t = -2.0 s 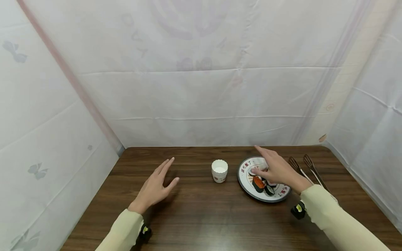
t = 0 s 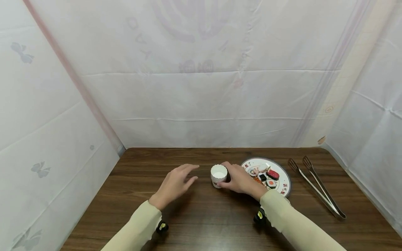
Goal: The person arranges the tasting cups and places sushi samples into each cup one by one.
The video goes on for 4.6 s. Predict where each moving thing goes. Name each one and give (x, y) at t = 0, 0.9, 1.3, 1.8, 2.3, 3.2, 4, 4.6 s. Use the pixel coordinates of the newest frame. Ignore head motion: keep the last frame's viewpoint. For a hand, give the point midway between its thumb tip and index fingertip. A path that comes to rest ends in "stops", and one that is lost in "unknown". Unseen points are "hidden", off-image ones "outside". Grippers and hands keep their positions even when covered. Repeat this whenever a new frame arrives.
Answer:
white paper cup: (219, 174) (221, 179) (221, 179) (221, 177) (215, 169) (180, 163) (156, 168) (150, 172)
left hand: (193, 173) (213, 188) (212, 188) (210, 184) (208, 177) (173, 171) (150, 174) (143, 177)

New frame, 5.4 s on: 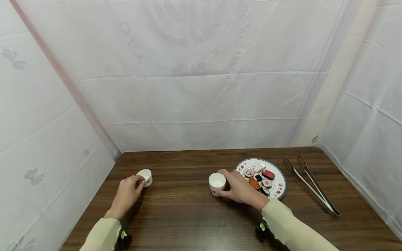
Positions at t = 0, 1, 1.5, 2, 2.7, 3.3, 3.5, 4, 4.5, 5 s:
stack of white paper cups: (217, 183) (219, 185) (219, 189) (221, 193) stops
white paper cup: hidden hidden hidden (221, 190) (222, 192) (222, 192) (222, 192) (223, 191) (220, 186) (207, 175)
left hand: (138, 183) (160, 172) (186, 178) (207, 189) (214, 202) (214, 202) (214, 202) (214, 202) (212, 195) (200, 185)
right hand: (212, 183) (214, 185) (214, 189) (215, 192) stops

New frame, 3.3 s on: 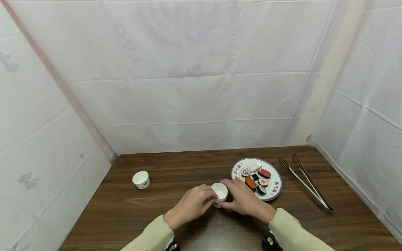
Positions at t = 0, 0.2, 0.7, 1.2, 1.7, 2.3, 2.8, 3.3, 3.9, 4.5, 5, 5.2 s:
white paper cup: (219, 191) (219, 191) (220, 191) (217, 186) (204, 174) (185, 172) (175, 174) (170, 177) stops
left hand: (211, 201) (211, 201) (211, 201) (209, 195) (197, 185) (179, 179) (168, 181) (164, 184) (163, 185) (166, 181) (180, 182) (185, 185)

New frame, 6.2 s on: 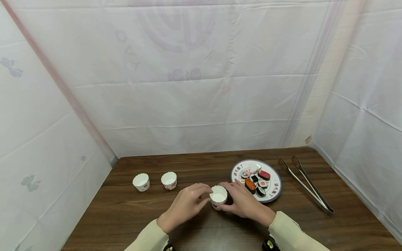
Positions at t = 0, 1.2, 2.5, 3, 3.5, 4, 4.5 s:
white paper cup: (219, 194) (220, 194) (209, 178) (203, 178) stops
left hand: (206, 198) (211, 204) (204, 187) (198, 184) (193, 183) stops

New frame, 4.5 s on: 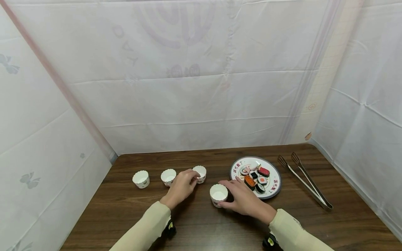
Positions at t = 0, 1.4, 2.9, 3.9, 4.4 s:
white paper cup: hidden (219, 192) (220, 191) (199, 183) (172, 184)
left hand: (193, 180) (211, 194) (211, 202) (193, 192) (166, 193)

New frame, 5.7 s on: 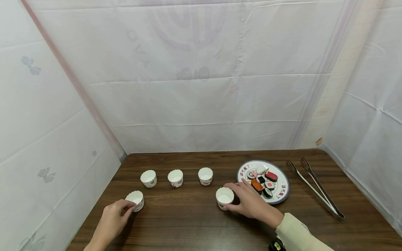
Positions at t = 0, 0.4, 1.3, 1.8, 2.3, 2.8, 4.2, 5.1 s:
white paper cup: hidden hidden hidden hidden hidden (226, 199) (228, 199) (218, 187)
left hand: (129, 209) (129, 210) (140, 194) (163, 187) (202, 187) (215, 198) (218, 209) (211, 199)

